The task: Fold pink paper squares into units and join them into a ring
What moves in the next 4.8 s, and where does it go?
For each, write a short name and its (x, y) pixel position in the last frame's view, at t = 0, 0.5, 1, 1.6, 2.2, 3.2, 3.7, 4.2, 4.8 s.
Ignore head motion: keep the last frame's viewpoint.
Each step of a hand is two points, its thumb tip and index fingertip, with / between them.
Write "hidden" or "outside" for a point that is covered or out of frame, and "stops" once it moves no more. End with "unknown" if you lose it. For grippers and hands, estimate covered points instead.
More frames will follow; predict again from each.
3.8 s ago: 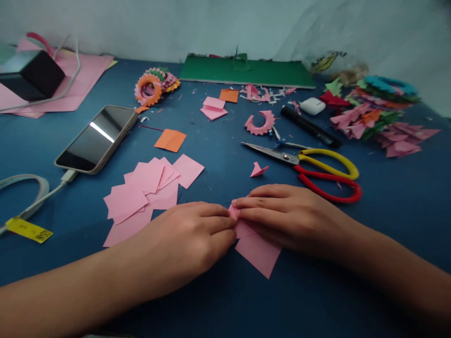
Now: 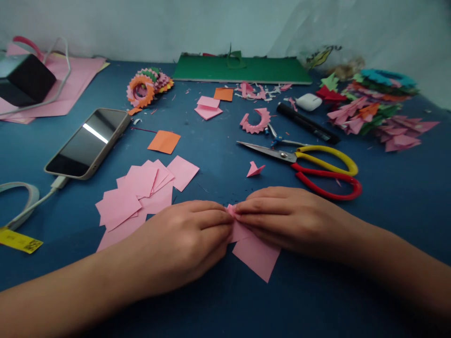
pink paper square folded into a triangular unit: (237, 224) (236, 207) (242, 220) (231, 219) (241, 222) (235, 217) stops
left hand: (233, 241)/(238, 232) (240, 244)/(238, 236) (245, 271)/(243, 241) (244, 286)/(245, 241) (232, 239)/(228, 232) (232, 224)/(224, 232) (231, 230)/(234, 233) (233, 247)/(240, 238) (227, 247)/(228, 241)
right hand: (249, 227)/(237, 223) (247, 228)/(239, 225) (257, 234)/(255, 239) (243, 227)/(228, 206) (246, 240)/(231, 209) (246, 217)/(252, 221) (245, 217)/(252, 221) (244, 218)/(252, 219) (247, 219)/(252, 217)

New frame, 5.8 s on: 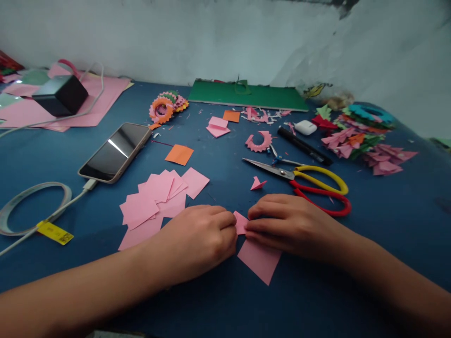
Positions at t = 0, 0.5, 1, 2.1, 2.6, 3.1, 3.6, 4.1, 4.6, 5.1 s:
pink paper square folded into a triangular unit: (240, 223) (238, 221) (238, 222) (237, 223) (239, 222) (238, 223) (239, 222) (238, 225) (238, 228) (237, 240)
left hand: (237, 236)/(230, 240) (236, 225)/(230, 227) (234, 224)/(228, 219) (222, 224)/(236, 225) (228, 231)/(237, 231) (231, 235)/(231, 239) (238, 231)/(237, 233) (242, 235)/(240, 219) (231, 223)/(233, 229) (224, 235)/(227, 245)
right hand: (251, 234)/(250, 234) (248, 223)/(247, 229) (248, 222)/(249, 231) (254, 222)/(248, 225) (256, 230)/(245, 230) (252, 230)/(246, 234) (245, 227)/(248, 230) (243, 226)/(241, 217) (251, 228)/(244, 233) (257, 231)/(248, 243)

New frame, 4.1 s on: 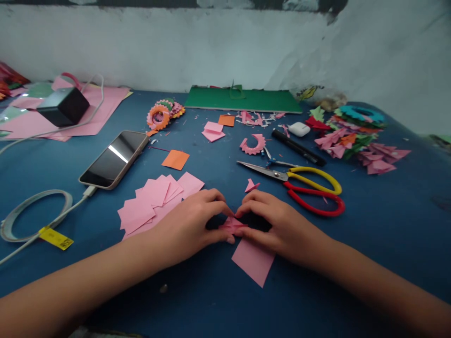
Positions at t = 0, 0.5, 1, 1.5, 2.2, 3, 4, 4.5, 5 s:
pink paper square folded into a triangular unit: (232, 227) (232, 230) (231, 242) (230, 243) (230, 245) (229, 240) (230, 248) stops
left hand: (235, 237)/(234, 221) (224, 225)/(227, 231) (217, 237)/(221, 247) (219, 236)/(220, 235) (225, 249)/(220, 236) (225, 239)/(222, 228) (226, 242)/(226, 241) (220, 242)/(224, 245) (206, 254)/(220, 250)
right hand: (237, 228)/(235, 219) (244, 230)/(237, 235) (250, 233)/(242, 245) (244, 234)/(239, 236) (240, 244)/(235, 235) (234, 239)/(232, 231) (236, 238)/(236, 237) (244, 244)/(236, 243) (259, 254)/(241, 246)

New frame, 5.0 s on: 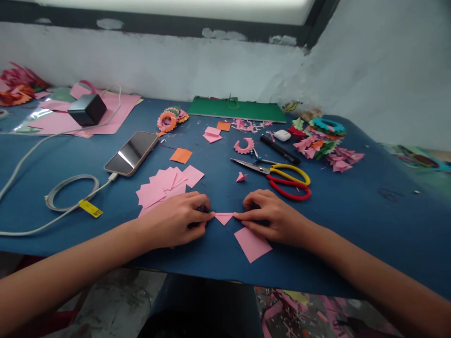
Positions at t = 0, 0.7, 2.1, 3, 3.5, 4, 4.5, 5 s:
pink paper square folded into a triangular unit: (223, 218) (225, 218) (237, 182) (237, 185) (236, 197) stops
left hand: (206, 221)/(216, 221) (221, 217)/(218, 216) (233, 179)/(235, 187) (236, 186)/(238, 191) (234, 208)/(244, 205) (230, 228)/(238, 227) (233, 231)/(240, 230) (239, 235)/(241, 238)
right hand: (244, 222)/(232, 218) (235, 215)/(231, 219) (241, 187)/(238, 201) (256, 185)/(250, 203) (252, 180)/(243, 185) (242, 195)/(238, 179) (245, 202)/(243, 177) (246, 199)/(242, 181)

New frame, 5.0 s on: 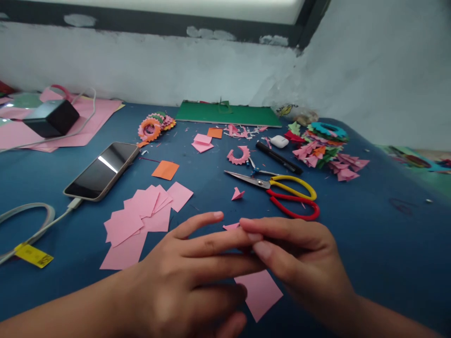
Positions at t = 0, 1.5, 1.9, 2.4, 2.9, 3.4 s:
left hand: (239, 310)/(242, 304) (235, 304)/(237, 293) (240, 298)/(235, 288) (216, 231)/(215, 195) (208, 240)/(222, 201) (209, 246)/(225, 205)
right hand: (246, 243)/(240, 225) (235, 244)/(225, 227) (230, 244)/(222, 237) (226, 254)/(219, 236) (204, 254)/(200, 245) (206, 258)/(201, 251)

